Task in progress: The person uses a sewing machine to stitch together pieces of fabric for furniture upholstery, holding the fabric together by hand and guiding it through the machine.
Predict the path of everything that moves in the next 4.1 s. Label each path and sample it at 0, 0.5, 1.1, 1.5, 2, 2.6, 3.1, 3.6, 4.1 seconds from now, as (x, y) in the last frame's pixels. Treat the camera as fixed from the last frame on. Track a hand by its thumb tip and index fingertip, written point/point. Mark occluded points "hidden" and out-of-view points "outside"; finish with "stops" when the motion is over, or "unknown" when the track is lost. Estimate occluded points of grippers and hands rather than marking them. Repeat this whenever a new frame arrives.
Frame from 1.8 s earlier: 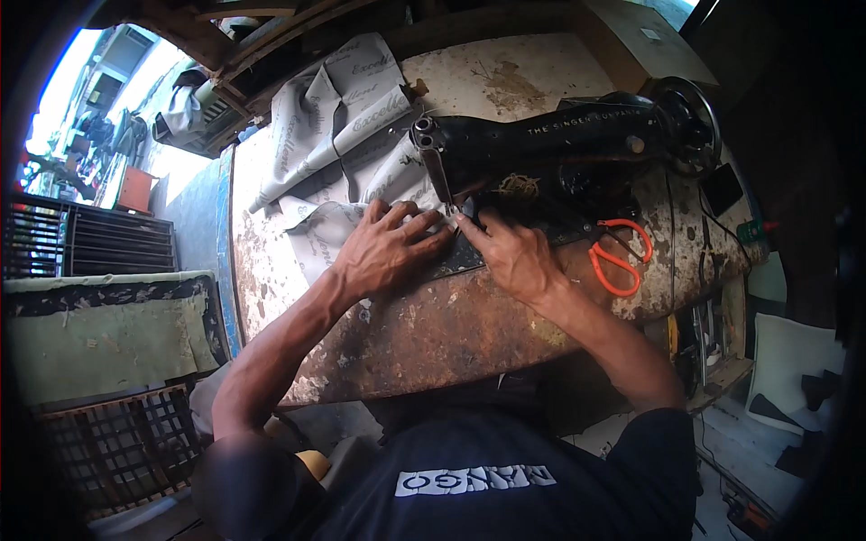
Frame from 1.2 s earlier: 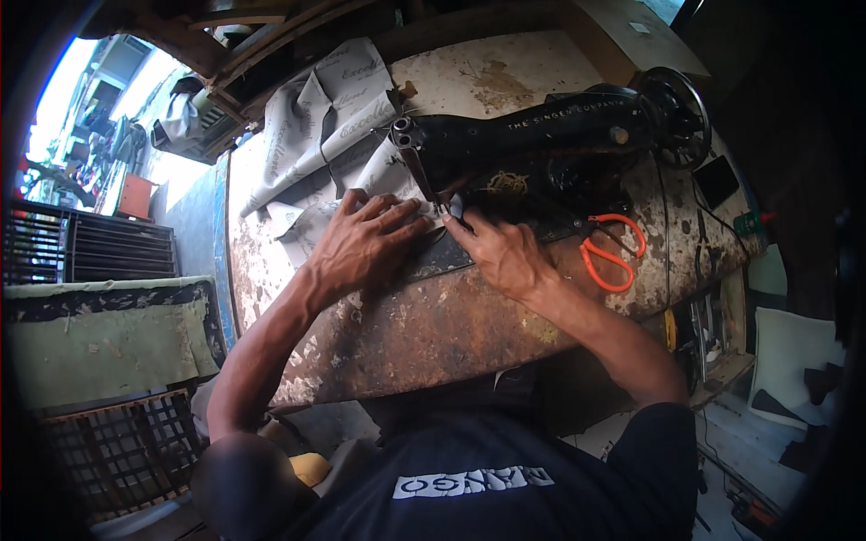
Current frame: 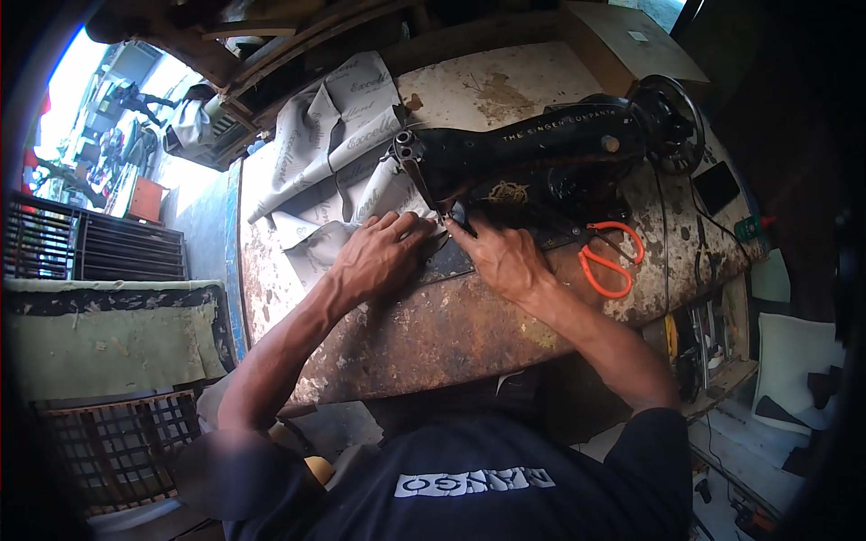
grey printed upholstery fabric: (336, 165) (334, 168) (335, 171) (343, 174) (330, 185) (329, 183) (337, 172) (336, 179) (334, 183)
left hand: (417, 255)/(432, 227) (413, 260)/(436, 233) (415, 264)/(433, 237) (427, 259)/(441, 236) (431, 262)/(445, 237) (411, 231)/(428, 219) (409, 250)/(401, 245) (400, 253)/(438, 232) (411, 258)/(439, 232)

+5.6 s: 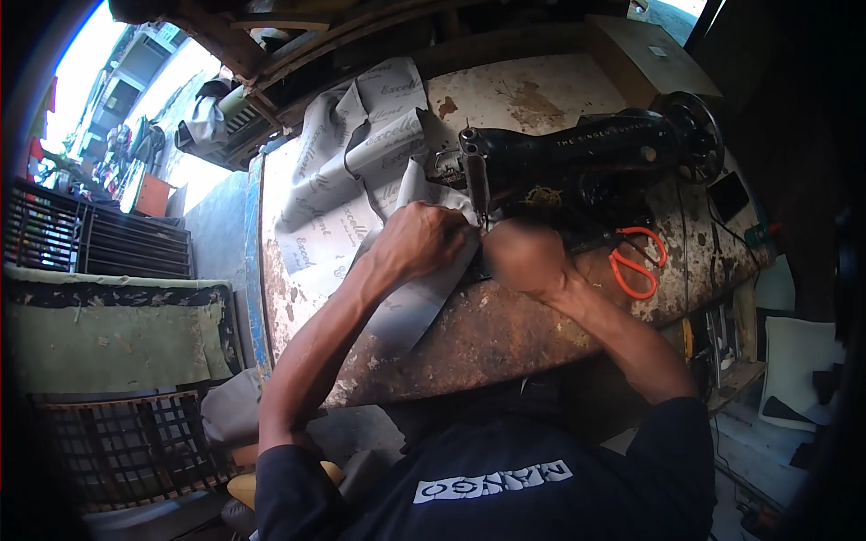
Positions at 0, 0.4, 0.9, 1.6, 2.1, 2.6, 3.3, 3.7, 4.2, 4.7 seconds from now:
grey printed upholstery fabric: (365, 189) (367, 185) (365, 188) (361, 180) (360, 168) (355, 169) (359, 186) stops
left hand: (455, 233)/(458, 227) (461, 277)/(466, 259) (455, 261)/(455, 248) (458, 246)/(466, 227) (445, 247)/(460, 237) (446, 258)/(465, 243) (459, 253)/(468, 239) (461, 248)/(469, 235) (460, 247)/(467, 234) (462, 254)/(465, 238)

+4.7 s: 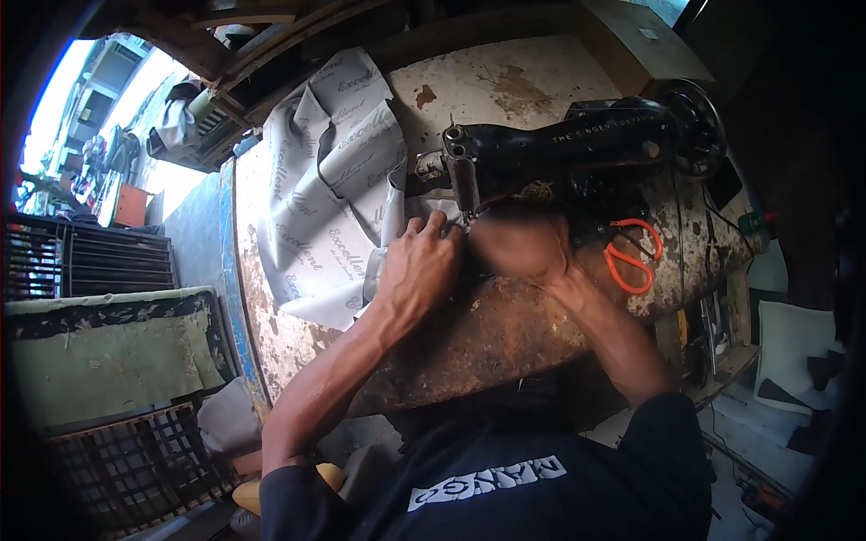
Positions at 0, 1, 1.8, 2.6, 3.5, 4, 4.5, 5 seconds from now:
left hand: (449, 254)/(451, 237) (457, 238)/(466, 219) (457, 262)/(466, 243) (455, 284)/(466, 237) (449, 246)/(457, 229) (431, 241)/(437, 219) (455, 261)/(466, 242) (452, 264)/(471, 236)
right hand: (483, 236)/(477, 221) (483, 283)/(490, 269) (489, 243)/(480, 230) (494, 239)/(474, 221) (459, 318)/(464, 293) (453, 325)/(455, 300) (459, 324)/(464, 297) (458, 322)/(465, 300)

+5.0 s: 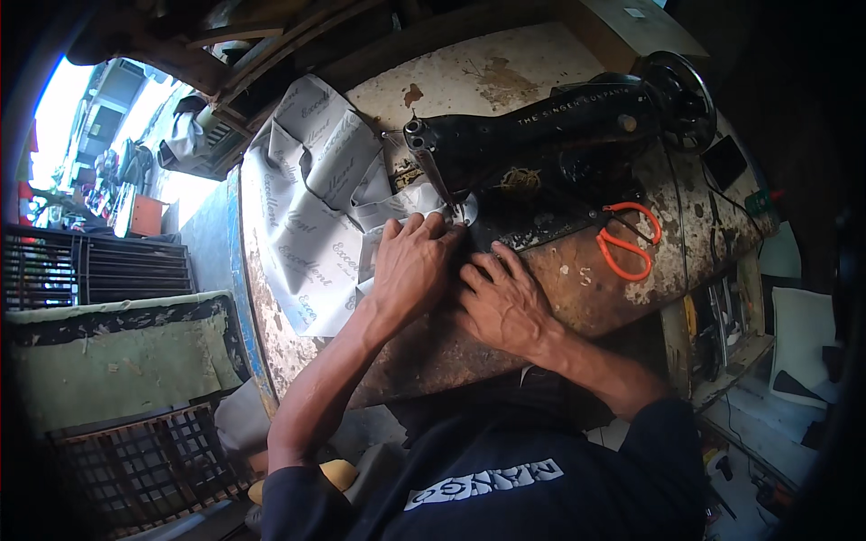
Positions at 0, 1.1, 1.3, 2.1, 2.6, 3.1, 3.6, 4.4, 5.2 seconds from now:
grey printed upholstery fabric: (322, 207) (322, 223) (320, 225) (338, 224) (337, 221) (338, 222) (333, 223) (335, 221) (319, 213)
left hand: (444, 257)/(462, 229) (448, 251)/(448, 233) (449, 256)/(451, 230) (443, 285)/(450, 254) (439, 268)/(445, 251) (443, 276)/(452, 251) (448, 279)/(459, 245) (459, 272)/(463, 234) (448, 239)/(456, 228)
right hand: (452, 315)/(460, 292) (485, 286)/(486, 272) (485, 285)/(488, 275) (474, 296)/(473, 286) (483, 292)/(479, 275) (484, 295)/(478, 277) (488, 288)/(479, 266) (492, 273)/(479, 247) (479, 288)/(477, 271)

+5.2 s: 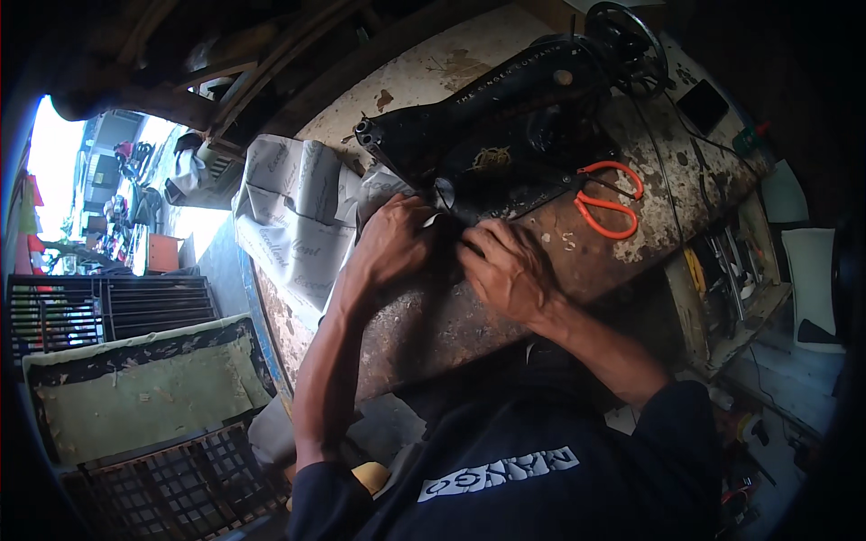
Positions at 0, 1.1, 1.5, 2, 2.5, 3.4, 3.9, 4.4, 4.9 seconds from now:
grey printed upholstery fabric: (311, 219) (330, 227) (329, 222) (327, 217) (327, 213) (323, 219) (317, 218) (317, 215) (300, 214)
left hand: (433, 226)/(441, 215) (442, 267)/(452, 236) (437, 262)/(451, 228) (431, 255)/(445, 215) (427, 250)/(442, 209) (426, 246)/(439, 206) (431, 249)/(445, 215) (430, 237)/(442, 206) (386, 244)/(395, 220)
right hand: (469, 269)/(465, 253) (461, 295)/(469, 287) (462, 290)/(464, 278) (452, 281)/(451, 262) (451, 277)/(449, 256) (417, 140)/(417, 150) (426, 152)/(411, 132) (425, 149)/(408, 112) (530, 167)/(525, 153)

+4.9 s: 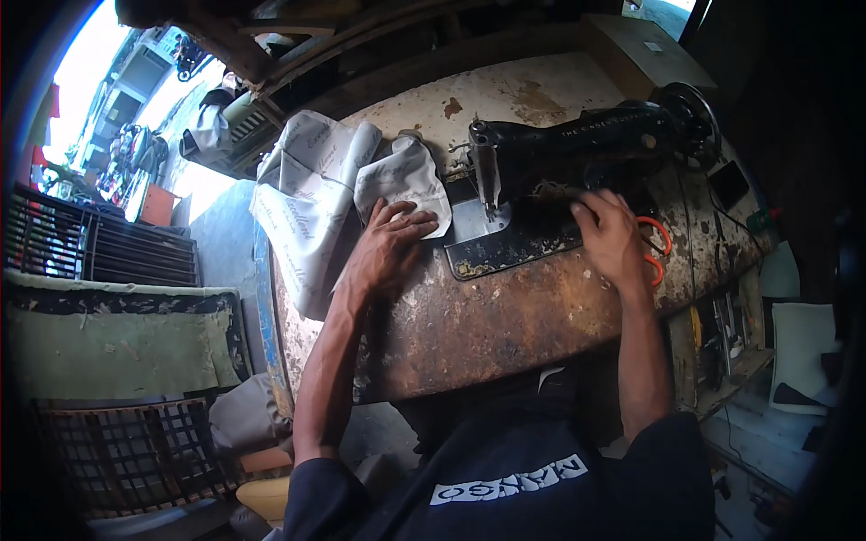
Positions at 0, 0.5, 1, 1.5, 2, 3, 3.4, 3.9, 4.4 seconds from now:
grey printed upholstery fabric: (338, 196) (286, 218) (278, 225) (270, 238) (268, 230) (199, 540) outside outside outside
orange-handled scissors: (652, 241) (622, 257) (386, 295) (488, 272) (484, 269) hidden hidden hidden hidden
left hand: (421, 248)/(435, 226) (355, 268)/(357, 250) (356, 262)/(357, 246) (321, 245)/(313, 231) (318, 245)/(313, 233) outside outside outside outside
right hand: (580, 206)/(576, 192) (636, 258)/(639, 213) (422, 245)/(412, 259) (511, 278)/(520, 246) (495, 320)/(493, 293) (200, 480)/(199, 474) outside outside outside

